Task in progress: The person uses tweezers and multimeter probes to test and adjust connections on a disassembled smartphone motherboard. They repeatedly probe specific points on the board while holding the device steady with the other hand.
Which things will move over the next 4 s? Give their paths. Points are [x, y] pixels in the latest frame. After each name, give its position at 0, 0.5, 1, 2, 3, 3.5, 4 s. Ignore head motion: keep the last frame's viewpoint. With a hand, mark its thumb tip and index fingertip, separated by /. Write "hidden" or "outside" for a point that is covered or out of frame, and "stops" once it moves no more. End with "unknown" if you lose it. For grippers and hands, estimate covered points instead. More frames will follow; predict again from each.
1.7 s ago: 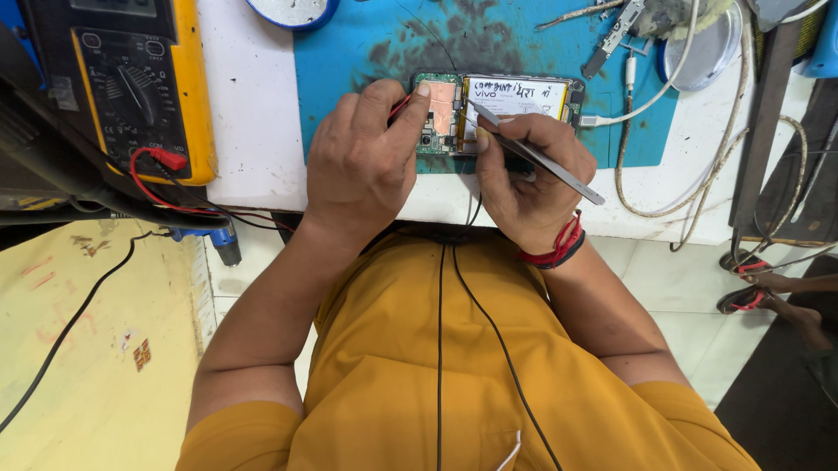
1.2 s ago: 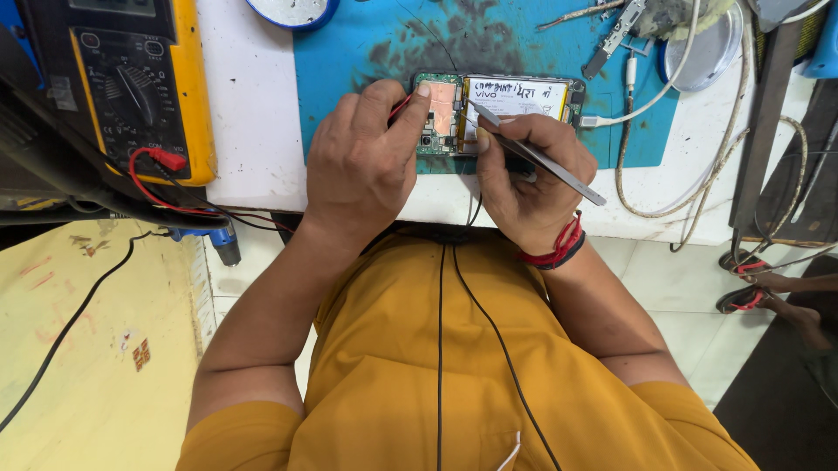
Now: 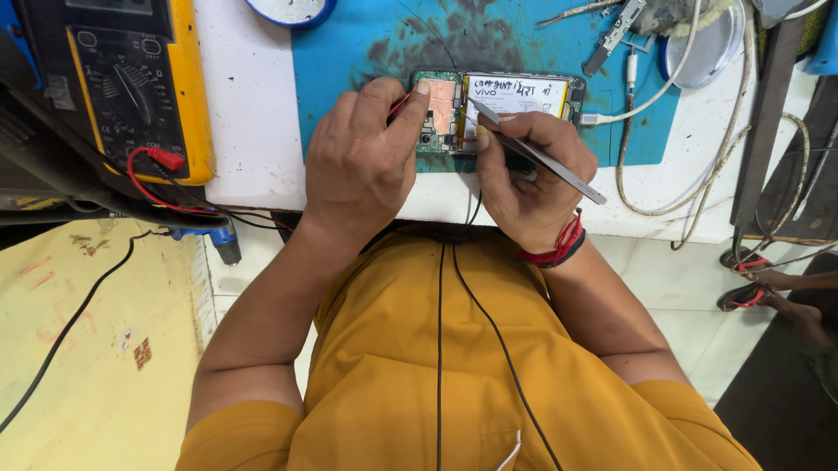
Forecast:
metal tweezers: [537, 154] [541, 151] [539, 151] [550, 148] [577, 94] [570, 93] [567, 93]
black multimeter probe lead: [515, 161] [520, 162] [518, 161] [527, 157] [503, 165] [488, 168] [486, 170]
right hand: [487, 132]/[513, 122] [486, 133]/[515, 122] [485, 133]/[513, 123] [496, 133]/[526, 118] [530, 91]/[533, 91] [518, 86]/[523, 88] [515, 84]/[522, 86]

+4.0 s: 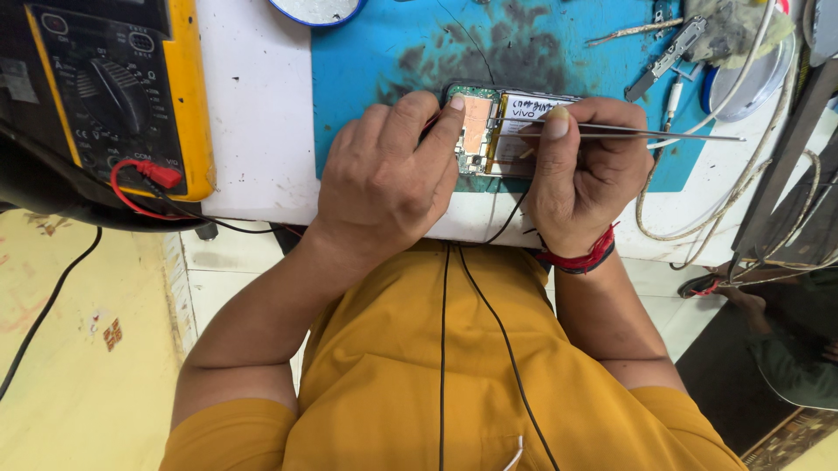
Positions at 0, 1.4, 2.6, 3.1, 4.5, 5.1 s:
metal tweezers: [618, 132] [616, 128] [603, 122] [593, 143] [580, 145] [583, 148]
black multimeter probe lead: [519, 203] [518, 206] [512, 226] [506, 233] stops
right hand: [562, 115]/[567, 117] [555, 114]/[561, 116] [529, 111]/[549, 117] [522, 124]/[542, 128] [515, 126]/[536, 132] [514, 129]/[535, 135]

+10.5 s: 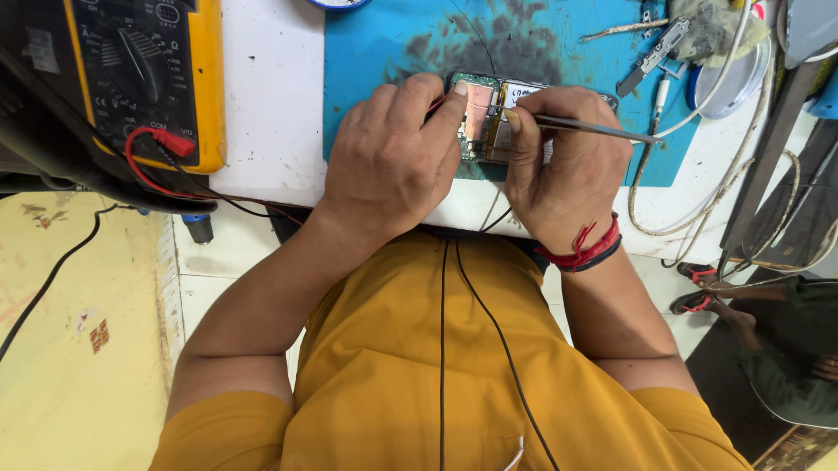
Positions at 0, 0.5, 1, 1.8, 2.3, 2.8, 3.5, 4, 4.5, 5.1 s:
metal tweezers: [575, 124] [574, 125] [575, 125] [575, 125] [574, 125] [574, 125] [575, 121] [618, 87] [662, 52] [779, 110]
red multimeter probe: [433, 105] [433, 105] [434, 105] [434, 105] [434, 105] [433, 105] [434, 104] [426, 97] [440, 111] [457, 129]
black multimeter probe lead: [504, 213] [504, 214] [504, 213] [504, 214] [504, 214] [504, 214] [504, 214] [545, 185] stops
left hand: [451, 122]/[460, 90] [449, 123]/[460, 92] [452, 121]/[459, 91] [449, 121]/[460, 90] [450, 121]/[461, 86] [449, 121]/[460, 85] [451, 124]/[462, 88] [443, 118]/[455, 87] [443, 116]/[457, 84] [463, 141]/[473, 106]

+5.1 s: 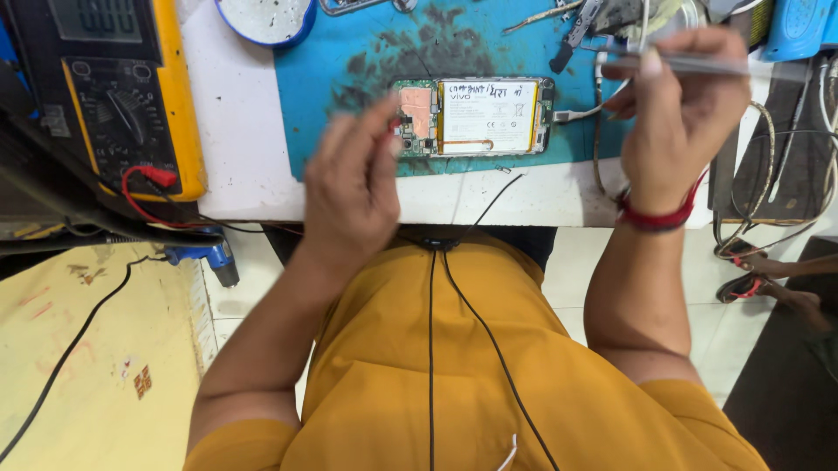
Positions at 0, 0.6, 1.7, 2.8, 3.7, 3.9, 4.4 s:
metal tweezers: [694, 64] [595, 147] [592, 136] [529, 121] [508, 145] stops
red multimeter probe: [392, 128] hidden [391, 122] [369, 117] stops
black multimeter probe lead: [509, 183] [531, 176] [527, 157] [509, 133] [492, 154] stops
left hand: [399, 138]/[401, 107] [500, 217]/[486, 214] [385, 127]/[383, 126] [378, 117]/[394, 89] [385, 120]/[395, 90] stops
right hand: [654, 54]/[660, 53] [583, 146]/[583, 130] [559, 130]/[577, 114] [483, 118]/[503, 97] [461, 129]/[481, 116] [460, 130]/[479, 119] [459, 129]/[475, 121]

